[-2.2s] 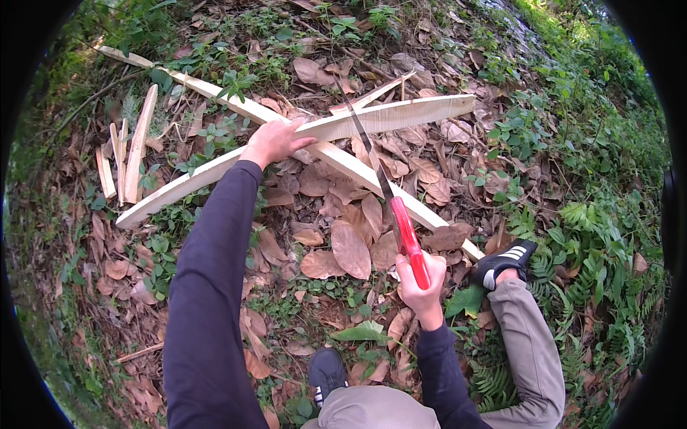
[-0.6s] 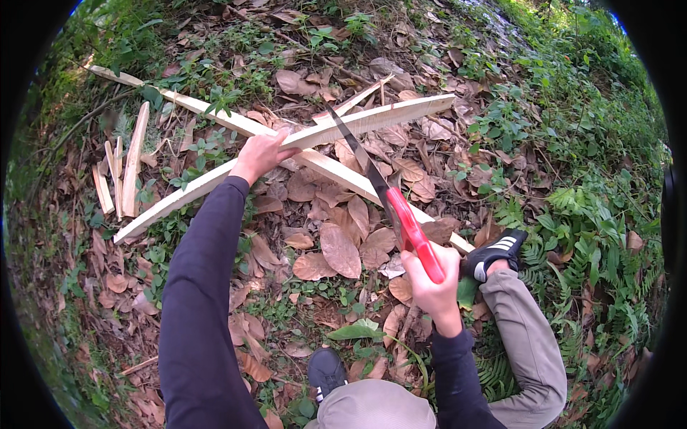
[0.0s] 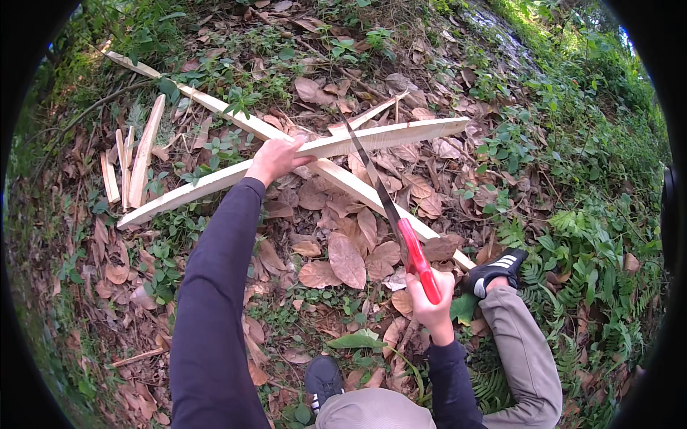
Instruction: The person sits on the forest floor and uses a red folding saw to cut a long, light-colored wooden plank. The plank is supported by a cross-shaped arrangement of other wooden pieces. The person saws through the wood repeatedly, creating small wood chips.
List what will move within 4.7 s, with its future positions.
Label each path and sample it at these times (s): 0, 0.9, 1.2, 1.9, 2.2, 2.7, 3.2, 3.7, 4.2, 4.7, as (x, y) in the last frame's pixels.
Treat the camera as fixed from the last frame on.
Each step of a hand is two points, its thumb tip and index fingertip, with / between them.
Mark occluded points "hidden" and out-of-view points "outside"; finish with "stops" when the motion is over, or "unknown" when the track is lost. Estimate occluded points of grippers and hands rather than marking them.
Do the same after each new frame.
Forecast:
red-handled saw: (403, 224) (398, 208) (387, 215) (383, 225) (384, 230) (377, 212) (389, 237) (376, 196) (381, 217) (372, 205)
wide pale wooden plank: (311, 150) (313, 151) (315, 163) (308, 163) (309, 162) (306, 159) (309, 164) (310, 160) (305, 164) (304, 163)
left hand: (314, 161)/(300, 145) (311, 163)/(294, 149) (314, 172)/(295, 160) (294, 154)/(277, 167) stops
right hand: (409, 276)/(415, 288) (409, 266)/(418, 281) (394, 271)/(399, 279) (384, 273)/(390, 284) (385, 278)/(390, 287) (381, 264)/(383, 271) (387, 281)/(389, 289) (380, 245)/(384, 254) (383, 269)/(390, 282) (377, 256)/(384, 269)

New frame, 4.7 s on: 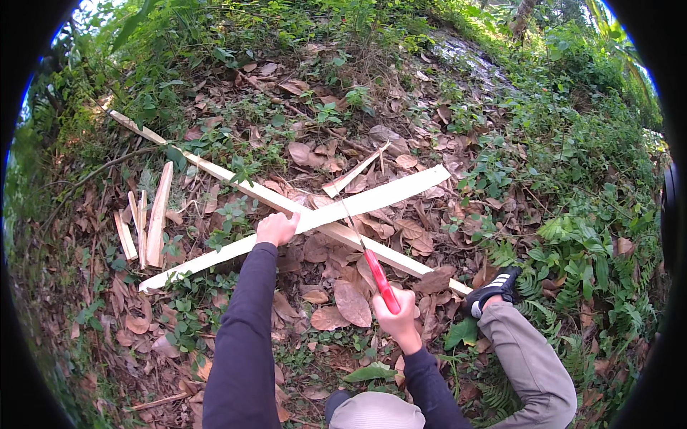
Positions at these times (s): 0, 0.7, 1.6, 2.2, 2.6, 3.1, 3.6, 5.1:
red-handled saw: (369, 254) (374, 262) (360, 243) (378, 271) (377, 269) (364, 233) (368, 242) (360, 223)
right hand: (378, 296)/(386, 306) (381, 302)/(386, 312) (366, 282)/(377, 292) (385, 312)/(392, 321) (382, 309)/(389, 320) (371, 270)/(379, 282) (374, 282)/(383, 294) (368, 261)/(376, 272)

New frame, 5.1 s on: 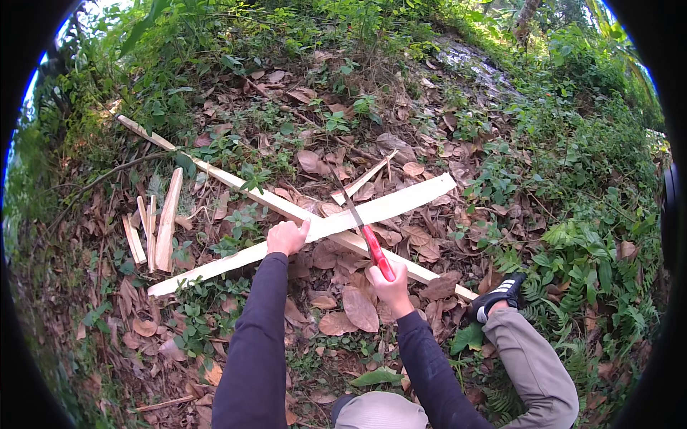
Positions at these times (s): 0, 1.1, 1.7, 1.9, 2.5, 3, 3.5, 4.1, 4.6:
red-handled saw: (365, 230) (374, 252) (381, 272) (372, 241) (382, 279) (369, 242) (374, 265) (374, 261) (373, 249)
right hand: (373, 266)/(381, 277) (381, 290)/(389, 300) (385, 310)/(390, 318) (382, 286)/(389, 295) (386, 317)/(391, 325) (375, 280)/(382, 290) (379, 304)/(386, 314) (380, 301)/(387, 310) (380, 286)/(386, 296)

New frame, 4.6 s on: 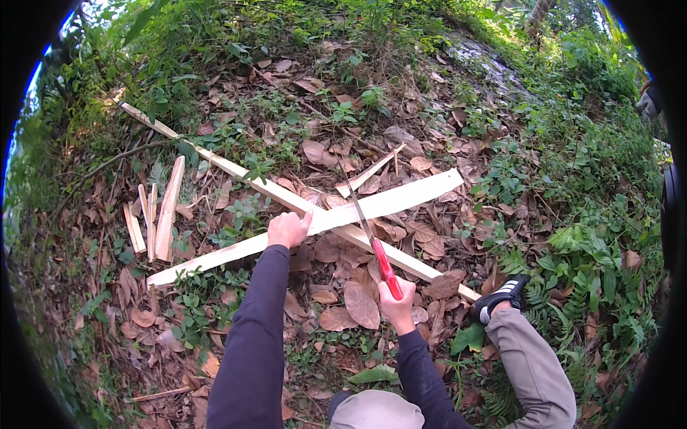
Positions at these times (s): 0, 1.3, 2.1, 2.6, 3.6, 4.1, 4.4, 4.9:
red-handled saw: (377, 243) (370, 229) (367, 225) (379, 263) (379, 253) (362, 220) (376, 256) (366, 226)
wide pale wooden plank: (319, 222) (316, 223) (316, 220) (315, 219) (333, 221) (313, 215) stops
right hand: (383, 282)/(388, 292) (374, 268)/(379, 279) (374, 262)/(379, 273) (385, 300)/(390, 310) (379, 285)/(384, 294) (371, 257)/(377, 268) (376, 290)/(380, 300) (372, 269)/(379, 279)

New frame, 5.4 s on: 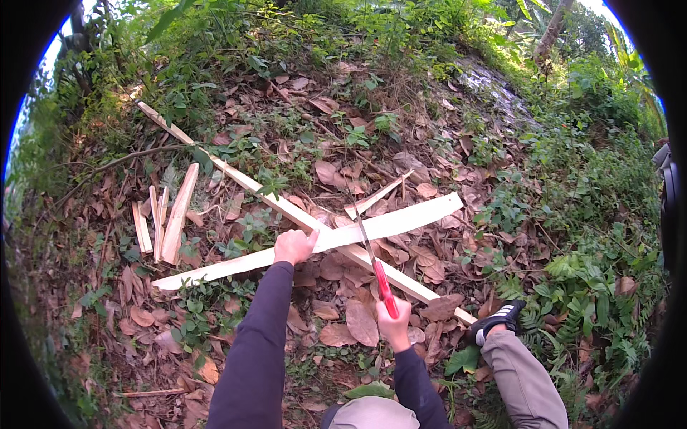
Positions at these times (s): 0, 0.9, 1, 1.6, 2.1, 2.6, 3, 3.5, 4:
red-handled saw: (377, 265) (390, 299) (387, 285) (377, 258) (382, 286) (389, 288) (391, 295) (383, 263) (377, 253)
right hand: (383, 305)/(388, 315) (387, 327)/(388, 334) (385, 314)/(387, 322) (382, 301)/(386, 309) (381, 320)/(385, 330) (389, 319)/(394, 329) (389, 326)/(392, 335) (388, 307)/(392, 317) (381, 294)/(387, 305)

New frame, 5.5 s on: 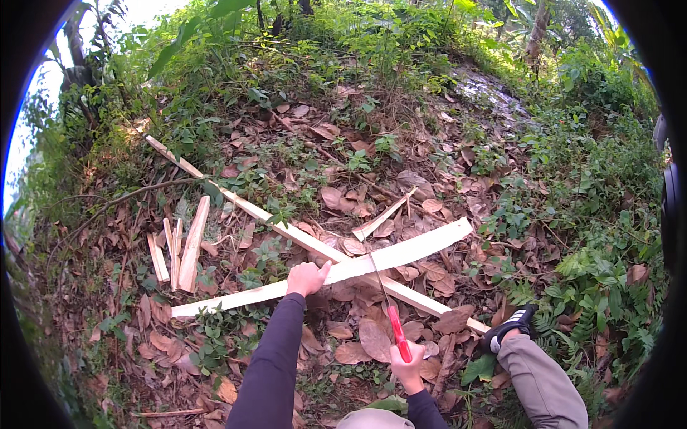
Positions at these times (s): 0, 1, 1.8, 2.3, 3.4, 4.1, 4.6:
red-handled saw: (392, 310) (394, 301) (389, 288) (402, 296) (389, 293) stops
wide pale wooden plank: (335, 272) (329, 253) (328, 251) (324, 251) (335, 268) stops
left hand: (328, 264)/(314, 276) (320, 247)/(307, 259) (318, 245)/(306, 256) (317, 248)/(307, 260) (325, 259)/(311, 272) (323, 257)/(310, 268) (339, 272)/(329, 263)
right hand: (392, 342)/(397, 352) (401, 340)/(407, 349) (391, 320)/(399, 335) (409, 328)/(416, 336) (391, 326)/(398, 335) (389, 329)/(397, 339) (389, 330)/(398, 340)

